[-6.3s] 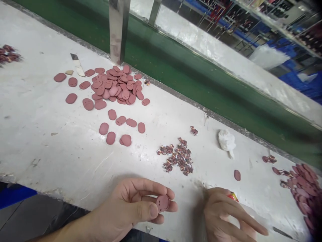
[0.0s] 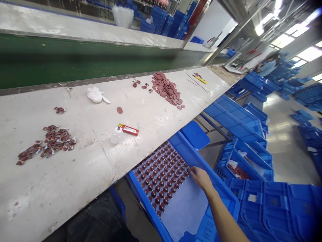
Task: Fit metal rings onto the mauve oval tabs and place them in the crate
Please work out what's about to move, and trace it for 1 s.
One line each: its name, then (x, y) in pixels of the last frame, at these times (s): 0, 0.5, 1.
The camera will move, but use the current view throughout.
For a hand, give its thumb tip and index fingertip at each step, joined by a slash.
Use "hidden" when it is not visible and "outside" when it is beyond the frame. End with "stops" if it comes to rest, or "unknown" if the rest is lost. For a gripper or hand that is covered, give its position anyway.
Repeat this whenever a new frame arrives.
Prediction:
clear plastic glue bottle: (117, 136) (117, 136) (131, 131)
right hand: (187, 170)/(188, 169) (192, 158)/(193, 160) (122, 133)/(98, 137)

